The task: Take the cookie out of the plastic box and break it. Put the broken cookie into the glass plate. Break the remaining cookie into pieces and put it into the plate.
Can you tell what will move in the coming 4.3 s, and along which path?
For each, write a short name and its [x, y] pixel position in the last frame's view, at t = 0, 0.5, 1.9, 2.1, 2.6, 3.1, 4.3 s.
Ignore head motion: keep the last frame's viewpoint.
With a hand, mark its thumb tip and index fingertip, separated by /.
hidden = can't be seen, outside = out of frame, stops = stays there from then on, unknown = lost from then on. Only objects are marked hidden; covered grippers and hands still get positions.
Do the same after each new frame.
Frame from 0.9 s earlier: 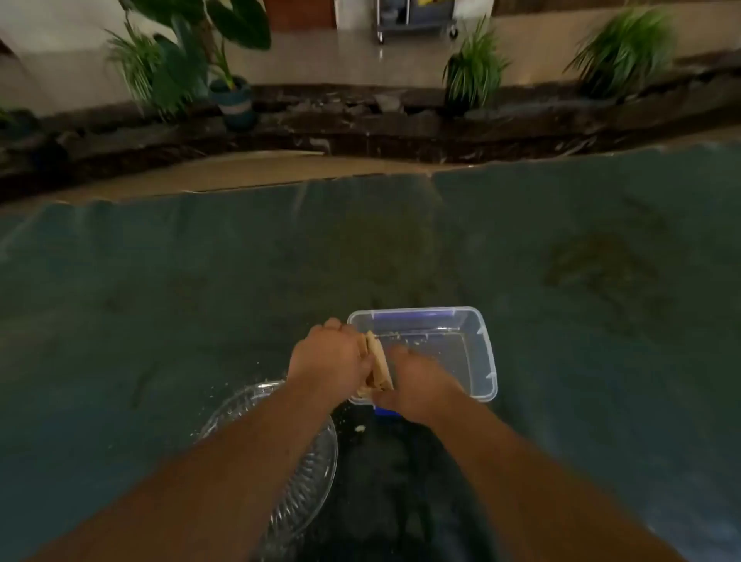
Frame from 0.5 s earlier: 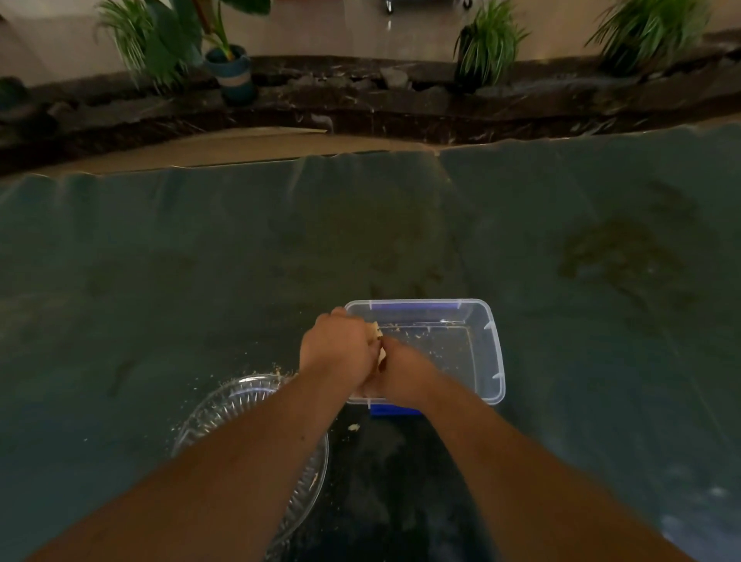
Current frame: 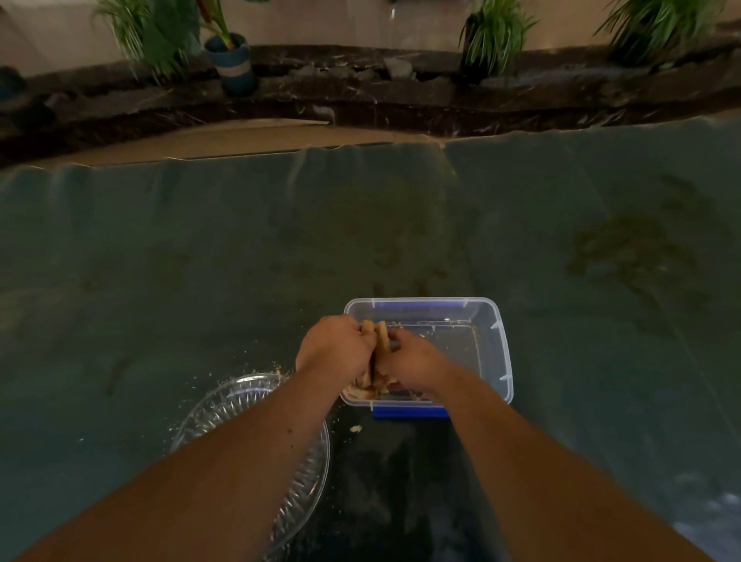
tan square cookie piece: [368, 345] [330, 306] [199, 436] stops
tan square cookie piece: [383, 344] [374, 312] [291, 433] stops
tan ragged cookie piece: hidden [353, 374] [353, 374] [352, 373] [349, 370] [271, 376] [224, 510]
tan ragged cookie piece: hidden [364, 377] [364, 377] [362, 372] [364, 371] [313, 370] [283, 511]
left hand: [369, 324]/[361, 344] [343, 302]/[332, 319] [332, 331]/[318, 338] [355, 344]/[338, 338] [346, 349]/[341, 344] [236, 363]/[236, 351] [227, 494]/[217, 479]
right hand: [370, 361]/[371, 347] [360, 331]/[358, 328] [339, 325]/[352, 295] [357, 326]/[353, 319] [350, 349]/[362, 344] [315, 363]/[306, 347] [262, 490]/[264, 474]

